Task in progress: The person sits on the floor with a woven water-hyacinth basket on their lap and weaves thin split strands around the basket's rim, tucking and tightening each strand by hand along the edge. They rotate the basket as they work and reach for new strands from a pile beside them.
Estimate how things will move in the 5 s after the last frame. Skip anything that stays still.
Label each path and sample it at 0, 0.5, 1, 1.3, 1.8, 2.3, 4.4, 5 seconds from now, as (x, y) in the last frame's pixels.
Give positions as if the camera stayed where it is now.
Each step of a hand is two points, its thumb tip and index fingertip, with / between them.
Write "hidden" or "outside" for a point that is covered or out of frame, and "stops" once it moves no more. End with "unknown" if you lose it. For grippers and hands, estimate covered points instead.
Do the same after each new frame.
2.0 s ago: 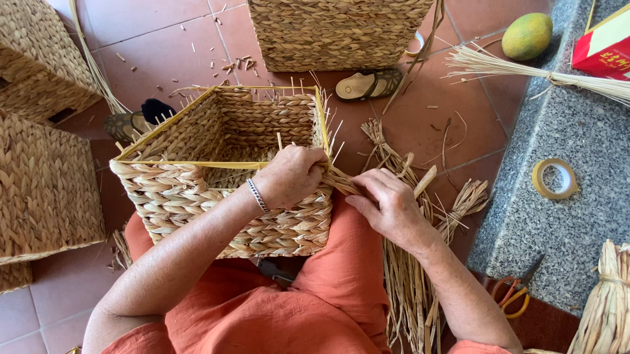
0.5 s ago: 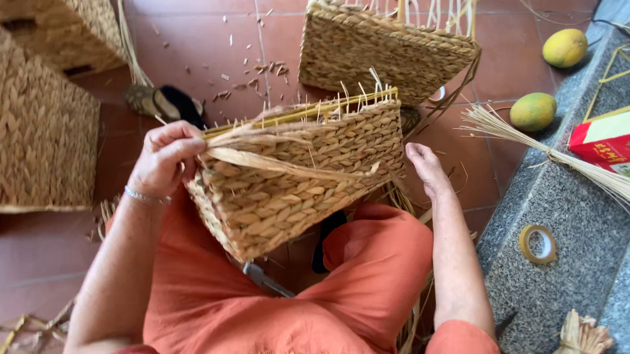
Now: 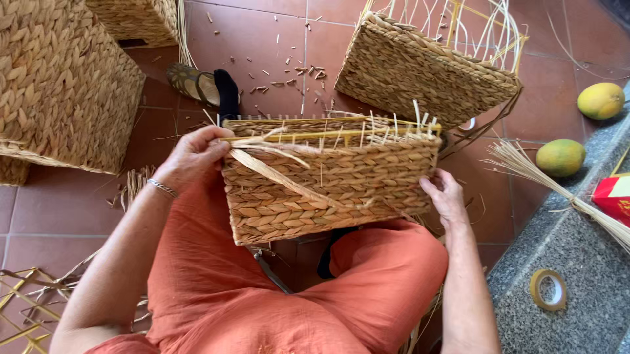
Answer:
woven basket with yellow wire rim: (330, 182) (336, 184) (354, 180) (354, 178) (356, 178) (359, 178) (353, 178) (353, 177)
bunch of water-hyacinth weaving strands: (281, 171) (299, 185) (299, 180) (301, 185) (309, 193) (312, 189) (315, 195) (348, 177)
left hand: (229, 143)/(234, 137) (255, 153)/(262, 142) (278, 158)/(288, 150) (282, 168)/(291, 153) (286, 166)/(283, 161) (291, 146)/(282, 130) (284, 157)/(283, 140) (270, 181)/(270, 173)
right hand: (421, 178)/(427, 167) (401, 164)/(412, 146) (303, 168)/(297, 151) (290, 160)/(289, 152) (301, 160)/(311, 158) (313, 166)/(326, 169) (509, 130)/(512, 133) (285, 165)/(295, 165)

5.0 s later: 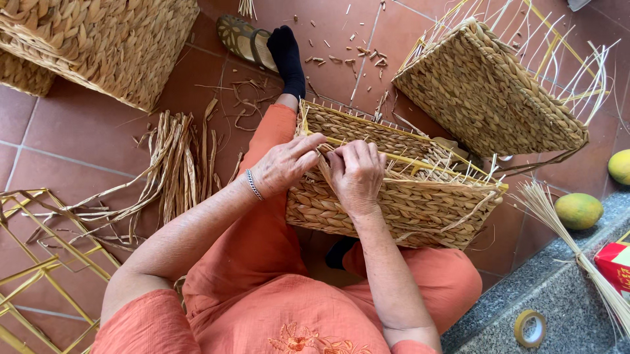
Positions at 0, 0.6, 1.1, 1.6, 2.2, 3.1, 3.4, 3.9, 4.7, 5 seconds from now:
bunch of water-hyacinth weaving strands: (389, 182) (396, 184) (410, 182) (414, 188) (408, 196) (411, 199) (407, 199) (423, 188) (415, 200) (413, 206)
left hand: (308, 164)/(312, 157) (327, 140)/(334, 130) (322, 158)/(341, 145) (338, 155)/(339, 142) (331, 145)/(330, 137) (324, 141)/(333, 131) (334, 149)/(346, 144) (337, 177)/(340, 158) (339, 153)/(334, 148) (343, 148)/(347, 133)
right hand: (327, 152)/(337, 155) (330, 181)/(342, 167) (355, 159)/(360, 156) (352, 156)/(360, 155) (347, 166)/(358, 172) (357, 192)/(376, 173) (343, 185)/(351, 161) (350, 161)/(352, 152) (347, 165)/(357, 169) (351, 169)/(358, 166)

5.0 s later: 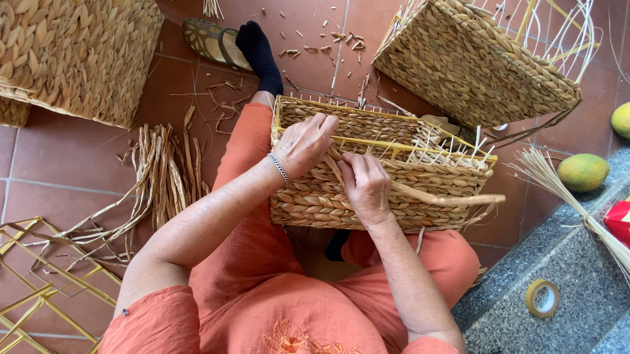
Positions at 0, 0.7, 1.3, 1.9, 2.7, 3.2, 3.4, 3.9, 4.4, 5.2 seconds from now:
bunch of water-hyacinth weaving strands: (406, 190) (419, 140) (399, 115) (416, 145) (422, 194) (418, 173) (420, 173) (431, 129) (428, 119) (423, 125)
left hand: (329, 140)/(330, 124) (329, 158)/(339, 145) (332, 146)/(334, 136) (332, 163)/(340, 152) (333, 137)/(337, 127) (334, 158)/(340, 151) (331, 161)/(336, 154) (342, 150)/(343, 143) (337, 152)/(342, 138) (339, 162)/(349, 150)
right hand: (339, 160)/(346, 156) (370, 151)/(373, 149) (339, 156)/(340, 152) (362, 152)/(372, 142) (361, 159)/(374, 162) (350, 163)/(358, 159) (354, 160)/(360, 160) (363, 156)/(365, 151) (348, 156)/(349, 152) (361, 157)/(363, 151)

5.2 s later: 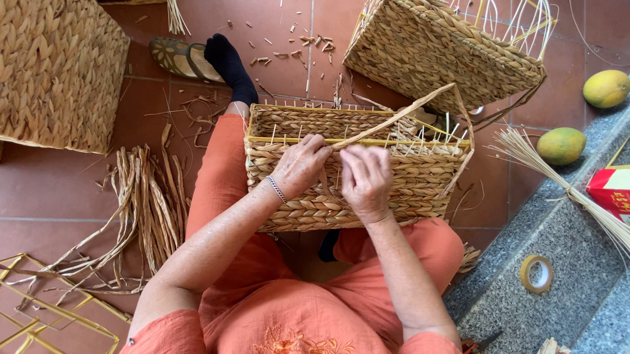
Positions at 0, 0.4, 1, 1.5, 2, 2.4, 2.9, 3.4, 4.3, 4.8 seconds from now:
bunch of water-hyacinth weaving strands: (399, 118) (419, 152) (409, 171) (408, 175) (410, 181) (410, 186) (391, 191) (360, 156) (350, 148) (364, 169)
left hand: (322, 163)/(330, 150) (320, 167)/(325, 157) (317, 166)/(320, 156) (317, 175)/(322, 162) (312, 170)/(316, 160) (318, 150)/(325, 136) (318, 161)/(326, 146) (324, 166)/(334, 155) (326, 164)/(329, 156) (337, 145)/(332, 130)
right hand: (342, 156)/(343, 150) (334, 156)/(349, 151) (331, 160)/(345, 165) (333, 158)/(345, 160) (333, 161)/(348, 169) (340, 166)/(359, 167) (338, 191)/(345, 186) (360, 152)/(371, 152) (344, 155)/(362, 149) (367, 161)/(386, 166)

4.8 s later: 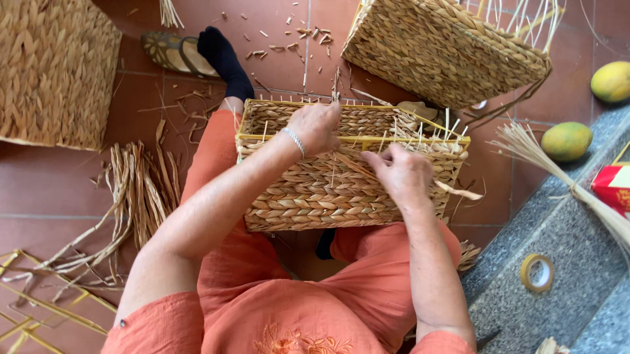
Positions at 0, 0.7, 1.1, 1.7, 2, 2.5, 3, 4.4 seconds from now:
woven basket with yellow wire rim: (348, 169) (375, 147) (385, 146) (343, 165) (343, 165) (344, 173) (344, 172) (339, 170)
bunch of water-hyacinth weaving strands: (362, 165) (423, 159) (440, 151) (414, 154) (397, 156) (358, 161) (349, 150) (385, 171)
long thin water-hyacinth strand: hidden hidden hidden (226, 153) (308, 183) (411, 134) (413, 131) (404, 152)
left hand: (334, 141)/(329, 126) (166, 160)/(165, 158) (205, 208)/(193, 194) (214, 193)/(221, 184) (265, 223)/(268, 213) (298, 172)/(300, 153) (314, 158)/(321, 149) (318, 124)/(326, 106)
right hand: (365, 157)/(385, 162) (436, 148)/(454, 152) (455, 145)/(474, 152) (356, 165)/(348, 155) (343, 159)/(328, 154) (612, 209)/(621, 202) (341, 150)/(348, 148) (451, 172)/(476, 168)

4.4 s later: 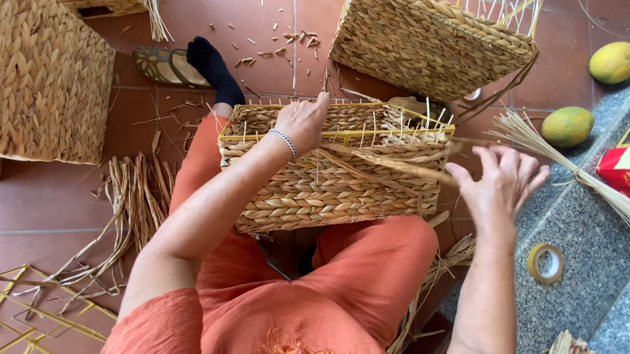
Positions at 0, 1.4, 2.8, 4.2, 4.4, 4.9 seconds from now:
bunch of water-hyacinth weaving strands: (379, 167) (371, 149) (359, 171) (343, 165) (342, 162) (345, 174)
long thin water-hyacinth strand: (399, 148) (420, 157) (450, 155) (466, 145) (466, 150) (460, 165)
left hand: (311, 126)/(317, 108) (324, 151)/(326, 144) (324, 140)/(323, 134) (325, 126)/(337, 128) (321, 154)/(340, 152) (334, 160)/(338, 162)
right hand: (446, 165)/(471, 158) (337, 142)/(356, 142) (378, 193)/(383, 177) (338, 177)/(341, 161) (332, 181)/(342, 160) (339, 183)/(348, 171)

